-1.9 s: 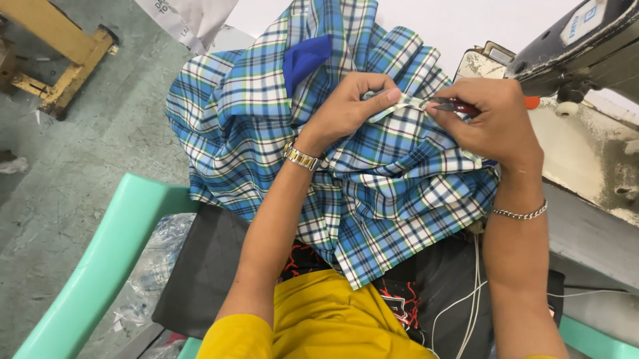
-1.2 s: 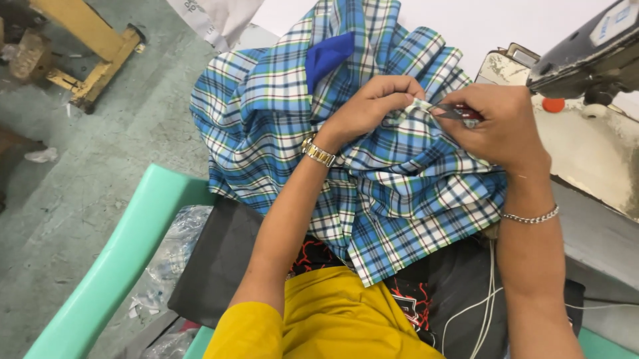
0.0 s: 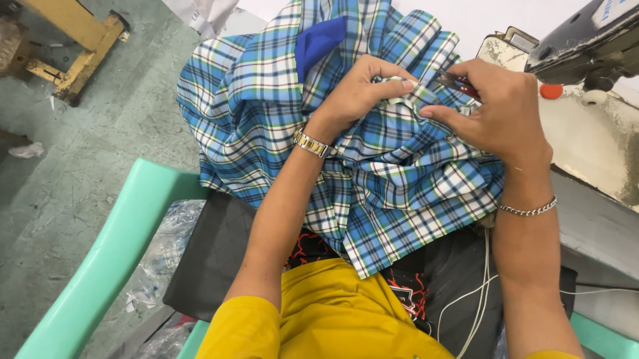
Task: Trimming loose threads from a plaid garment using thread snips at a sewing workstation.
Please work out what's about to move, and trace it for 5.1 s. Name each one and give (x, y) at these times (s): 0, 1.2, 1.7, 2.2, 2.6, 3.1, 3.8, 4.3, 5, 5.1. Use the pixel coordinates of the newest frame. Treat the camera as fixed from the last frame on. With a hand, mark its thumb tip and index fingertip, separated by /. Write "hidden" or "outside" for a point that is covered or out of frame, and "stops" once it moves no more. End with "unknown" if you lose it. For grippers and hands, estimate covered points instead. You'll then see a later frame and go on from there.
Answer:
blue plaid garment: (339, 130) (351, 116) (354, 118) (357, 120) (340, 123) (333, 120) (328, 120) (334, 116) stops
red-handled thread snips: (459, 85) hidden hidden hidden (445, 89) (440, 105) (434, 103) (444, 103) (429, 111) (428, 112)
left hand: (416, 84)/(421, 92) (432, 69)/(441, 75) unknown

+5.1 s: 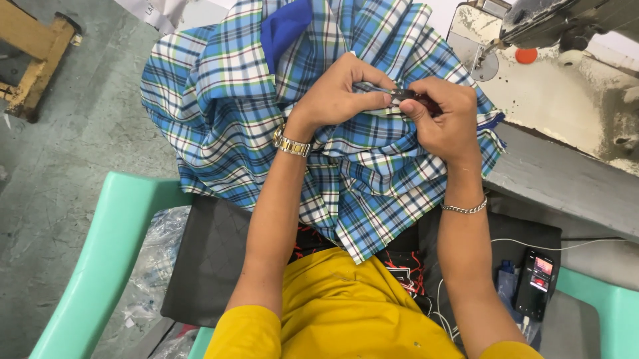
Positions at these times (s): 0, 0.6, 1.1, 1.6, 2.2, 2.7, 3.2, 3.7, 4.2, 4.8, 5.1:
left hand: (398, 97)/(400, 105) (394, 92)/(398, 102) (393, 91)/(399, 98) (393, 90)/(396, 102) (395, 99)/(397, 104) (394, 101)/(396, 101) (396, 100)/(389, 105) (398, 104)/(392, 107) (394, 101)/(385, 103) stops
right hand: (402, 103)/(407, 103) (402, 106)/(408, 102) (401, 106)/(406, 101) (402, 103)/(407, 106) (399, 104)/(407, 104) (399, 108)/(407, 103) (398, 106)/(406, 103) (396, 108)/(406, 105) (401, 109)/(410, 99) (398, 108)/(404, 102) (391, 110)/(400, 92)

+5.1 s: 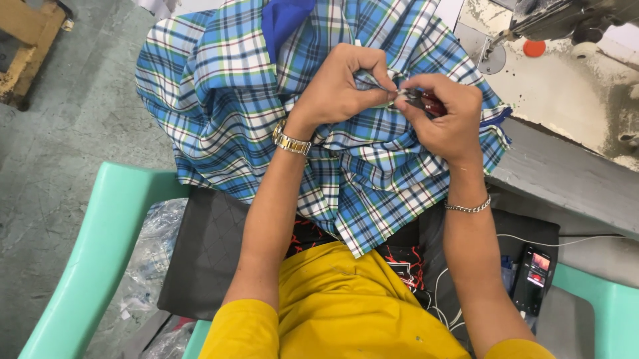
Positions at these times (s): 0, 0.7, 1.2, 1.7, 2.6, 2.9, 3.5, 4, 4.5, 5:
left hand: (398, 90)/(390, 97) (399, 89)/(380, 94) (396, 89)/(381, 89) stops
right hand: (396, 104)/(405, 84) (404, 105)/(413, 94) (402, 104)/(412, 93) (403, 102)/(413, 94) (401, 109)/(413, 98) (402, 105)/(412, 99) (400, 106)/(411, 97) stops

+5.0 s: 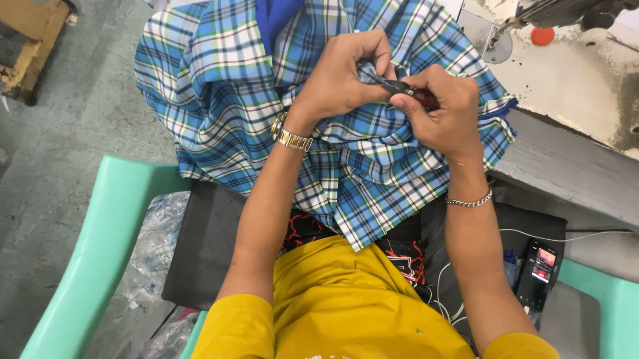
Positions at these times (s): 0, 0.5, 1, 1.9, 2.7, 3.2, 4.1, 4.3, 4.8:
red-handled thread snips: (409, 92) (407, 93) (409, 89) (426, 84) (407, 85) (407, 86) (423, 109) (428, 105) (440, 82)
left hand: (396, 90)/(376, 79) (397, 92)/(375, 80) (388, 85)/(383, 73) (399, 77)/(389, 81) (395, 84)/(385, 86) (398, 85)/(388, 85) (399, 82)/(389, 79) (399, 75)/(385, 74) (399, 78)/(383, 73)
right hand: (392, 102)/(406, 92) (393, 102)/(407, 93) (392, 93)/(403, 91) (416, 91)/(427, 84) (392, 100)/(411, 80) (395, 93)/(412, 87) (406, 89)/(417, 102) (400, 99)/(423, 95) (440, 94)/(428, 90)

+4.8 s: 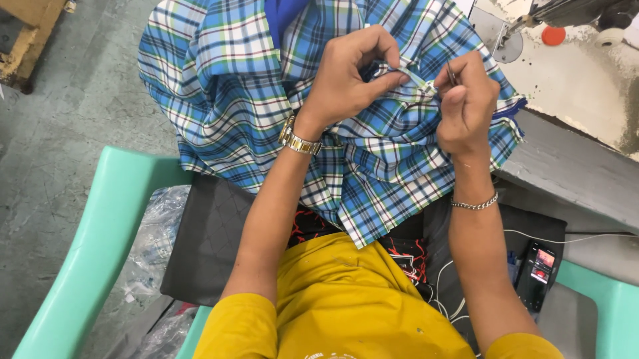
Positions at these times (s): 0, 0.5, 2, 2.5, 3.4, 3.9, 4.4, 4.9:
red-handled thread snips: (452, 78) (423, 83) (423, 86) (423, 87) (420, 85) (420, 87) (429, 89) (448, 82)
left hand: (411, 73)/(395, 68) (400, 71)/(394, 68) (402, 76)/(392, 67) (404, 78)/(391, 68) (402, 80)/(389, 69) (404, 83)/(388, 66) (407, 79)/(389, 65) (399, 63)/(399, 70)
right hand: (453, 90)/(438, 86) (415, 91)/(427, 99) (411, 92)/(425, 100) (413, 90)/(426, 102) (408, 94)/(423, 100) (408, 94)/(423, 103) (411, 86)/(419, 84) (430, 72)/(434, 71)

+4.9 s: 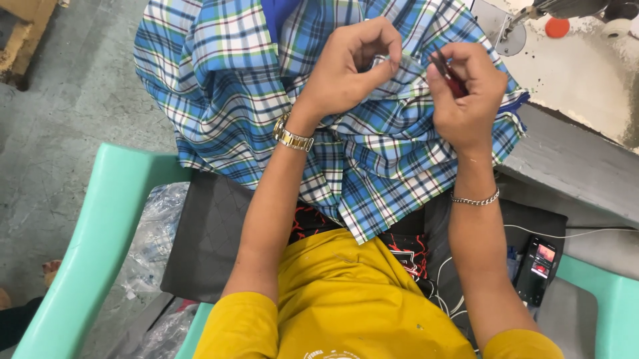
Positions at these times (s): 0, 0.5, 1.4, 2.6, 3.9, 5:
red-handled thread snips: (448, 75) (437, 94) (437, 90) (432, 78) (465, 70) (463, 113)
left hand: (398, 56)/(398, 62) (386, 52)/(399, 71) (394, 83)/(391, 75) (411, 74)/(408, 82) (408, 72)/(401, 86) (408, 90)/(408, 99)
right hand: (430, 64)/(435, 64) (411, 85)/(416, 77) (409, 78)/(415, 72) (434, 80)/(432, 88) (468, 83)/(447, 66) (432, 116)/(443, 115)

